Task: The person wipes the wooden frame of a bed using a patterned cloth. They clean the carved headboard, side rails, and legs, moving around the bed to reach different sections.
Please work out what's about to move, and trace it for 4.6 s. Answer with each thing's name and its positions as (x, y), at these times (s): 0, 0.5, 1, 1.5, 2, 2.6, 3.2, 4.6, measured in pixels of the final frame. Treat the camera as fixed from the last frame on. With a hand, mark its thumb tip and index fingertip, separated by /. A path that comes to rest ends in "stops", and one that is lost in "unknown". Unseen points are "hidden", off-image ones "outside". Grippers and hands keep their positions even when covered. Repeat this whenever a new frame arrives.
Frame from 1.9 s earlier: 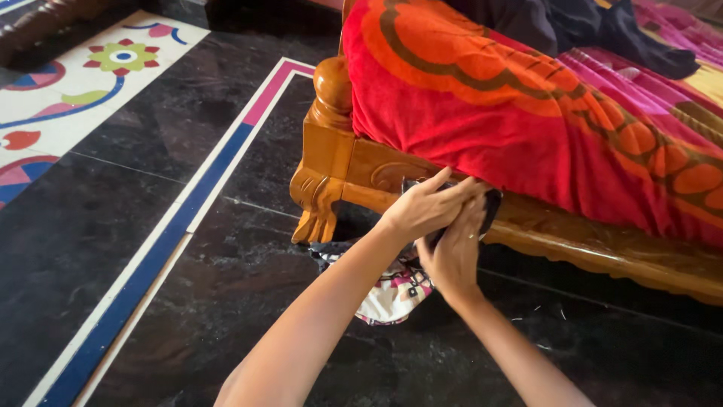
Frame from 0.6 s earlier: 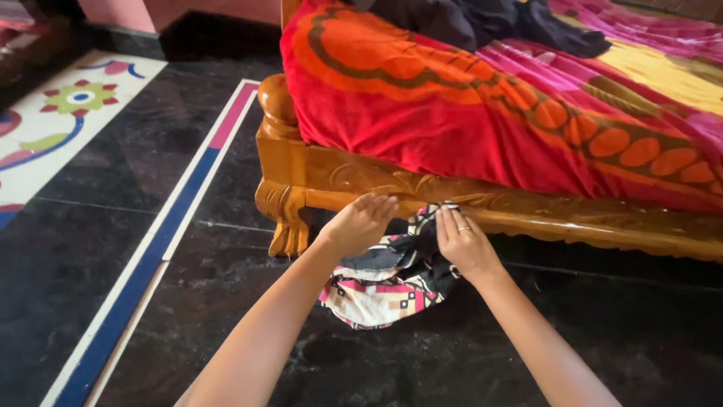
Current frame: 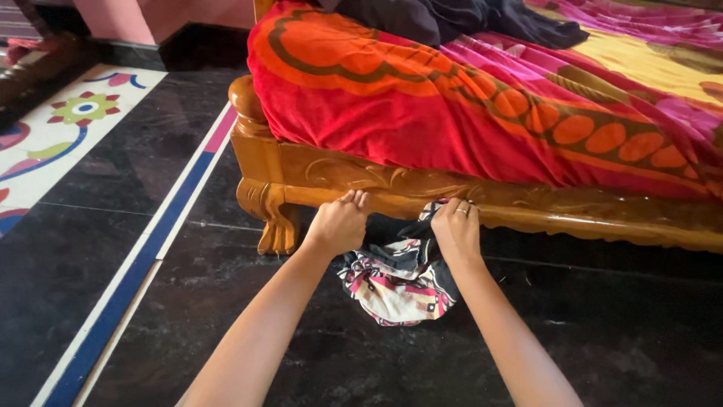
black, white and pink patterned cloth: (401, 275) (404, 281) (406, 274) (393, 273) (414, 272) (406, 266) (404, 273) (439, 287)
left hand: (360, 222)/(359, 200) (344, 236)/(344, 234) (308, 220)/(304, 220) (355, 219)/(363, 194) (390, 210)/(386, 202) (385, 194)/(379, 202) (383, 202)/(378, 209) (431, 209)/(410, 204)
right hand: (452, 211)/(454, 212) (454, 226)/(458, 218) (462, 235)/(469, 210) (439, 236)/(435, 204) (478, 234)/(467, 202) (449, 241)/(447, 204) (443, 235)/(442, 204) (481, 242)/(486, 237)

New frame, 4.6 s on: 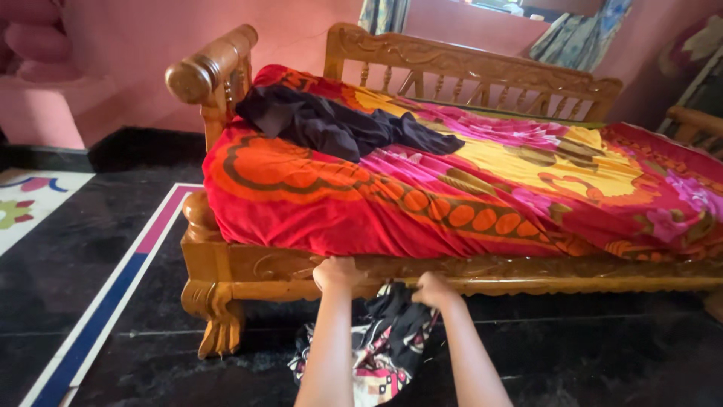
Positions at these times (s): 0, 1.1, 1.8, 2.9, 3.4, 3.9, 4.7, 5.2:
black, white and pink patterned cloth: (382, 343) (392, 344) (390, 327) (386, 334) (385, 342) (353, 345) (355, 329) (408, 332)
left hand: (367, 270)/(349, 267) (423, 268)/(413, 248) (410, 248)/(413, 260) (365, 245)/(366, 188) (362, 237)/(364, 188) (364, 224)/(362, 191) (356, 225)/(357, 194) (355, 219)/(354, 190)
right hand: (413, 295)/(416, 290) (435, 261)/(435, 267) (427, 248)/(434, 258) (428, 254)/(442, 254) (420, 256)/(436, 256) (316, 260)/(336, 257) (372, 273)/(364, 258) (441, 279)/(438, 266)

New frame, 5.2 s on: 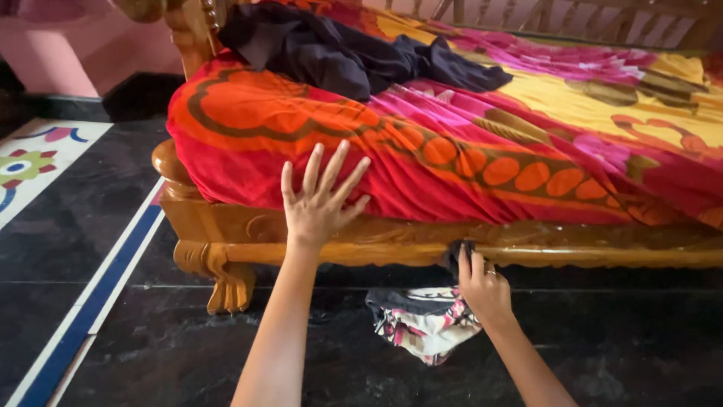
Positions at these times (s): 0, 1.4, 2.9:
black, white and pink patterned cloth: (427, 317) (384, 325) (377, 316)
right hand: (471, 261)/(468, 245) (411, 265)/(398, 241) (381, 261)/(384, 254)

